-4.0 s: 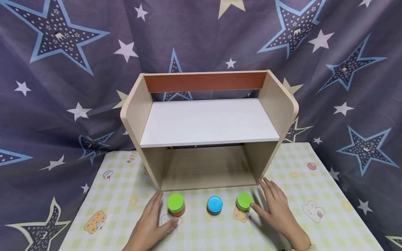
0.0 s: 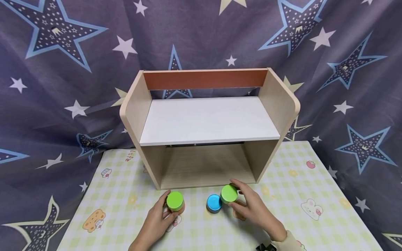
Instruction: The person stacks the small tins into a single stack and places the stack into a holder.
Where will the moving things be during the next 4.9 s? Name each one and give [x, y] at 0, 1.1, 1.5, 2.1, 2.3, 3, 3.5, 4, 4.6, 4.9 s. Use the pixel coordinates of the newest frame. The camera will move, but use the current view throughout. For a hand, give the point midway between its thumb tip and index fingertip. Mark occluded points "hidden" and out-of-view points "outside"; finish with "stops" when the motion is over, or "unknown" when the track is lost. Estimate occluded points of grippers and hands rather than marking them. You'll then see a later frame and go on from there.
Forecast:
small green tin: [229, 195] [216, 195] [211, 195] [206, 193] [203, 193] [192, 195] [185, 196] [178, 196] [175, 198] [174, 198]
right hand: [224, 190] [211, 191] [206, 191] [200, 189] [197, 189] [186, 191] [179, 193] [173, 192] [168, 193] [168, 194]

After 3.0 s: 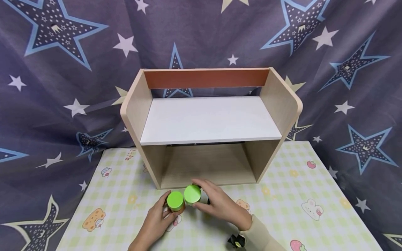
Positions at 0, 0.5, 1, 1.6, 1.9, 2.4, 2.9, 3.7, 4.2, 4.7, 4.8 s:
small green tin: [192, 195] [186, 196] [179, 196] [175, 197] stops
right hand: [187, 191] [180, 193] [174, 192] [169, 193] [168, 193] [169, 193] [177, 190] [194, 188] [203, 190] [209, 194] [209, 195]

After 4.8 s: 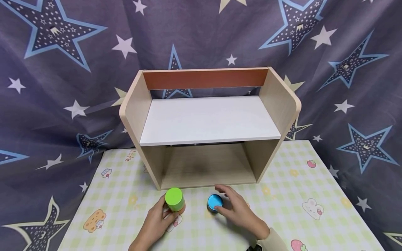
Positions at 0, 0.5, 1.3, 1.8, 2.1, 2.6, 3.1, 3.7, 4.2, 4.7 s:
small blue tin: [215, 203] [215, 203] [216, 203] [216, 202] [215, 202] [215, 202] [214, 201] [212, 198] [209, 197] [206, 194]
right hand: [209, 195] [210, 199] [210, 200] [209, 199] [210, 198] [210, 198] [209, 197] [207, 195] [205, 193] [201, 191]

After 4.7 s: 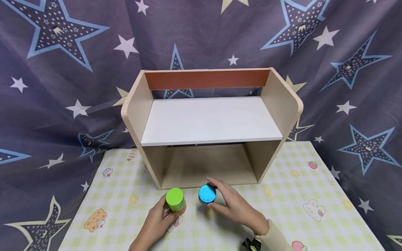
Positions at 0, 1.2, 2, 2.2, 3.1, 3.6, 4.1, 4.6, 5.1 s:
small blue tin: [207, 195] [195, 193] [187, 191] [185, 191] [177, 192] [173, 193] stops
right hand: [202, 191] [190, 189] [182, 189] [180, 189] [172, 189] [167, 190] [167, 190] [169, 191] [175, 190]

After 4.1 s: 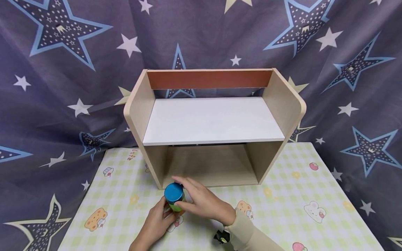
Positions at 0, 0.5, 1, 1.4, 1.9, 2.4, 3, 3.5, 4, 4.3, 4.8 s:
right hand: [169, 190] [171, 191] [177, 190] [181, 191] [181, 195] [179, 195] [176, 197] stops

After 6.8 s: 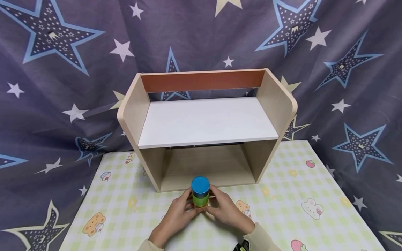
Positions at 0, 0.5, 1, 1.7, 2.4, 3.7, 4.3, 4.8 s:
green tin with orange base: [201, 206] [206, 206] [210, 205] [212, 202] [213, 196] [211, 185] [212, 180] [212, 176]
small green tin: [200, 200] [206, 200] [210, 199] [212, 196] [213, 190] [211, 177] [212, 172] [212, 166]
small blue tin: [200, 187] [206, 187] [211, 186] [213, 182] [214, 175] [212, 161] [213, 154] [212, 147]
left hand: [196, 196] [202, 196] [205, 194] [206, 191] [206, 186] [203, 176] [204, 171] [205, 167]
right hand: [197, 196] [202, 196] [207, 195] [209, 192] [210, 187] [210, 177] [211, 172] [211, 167]

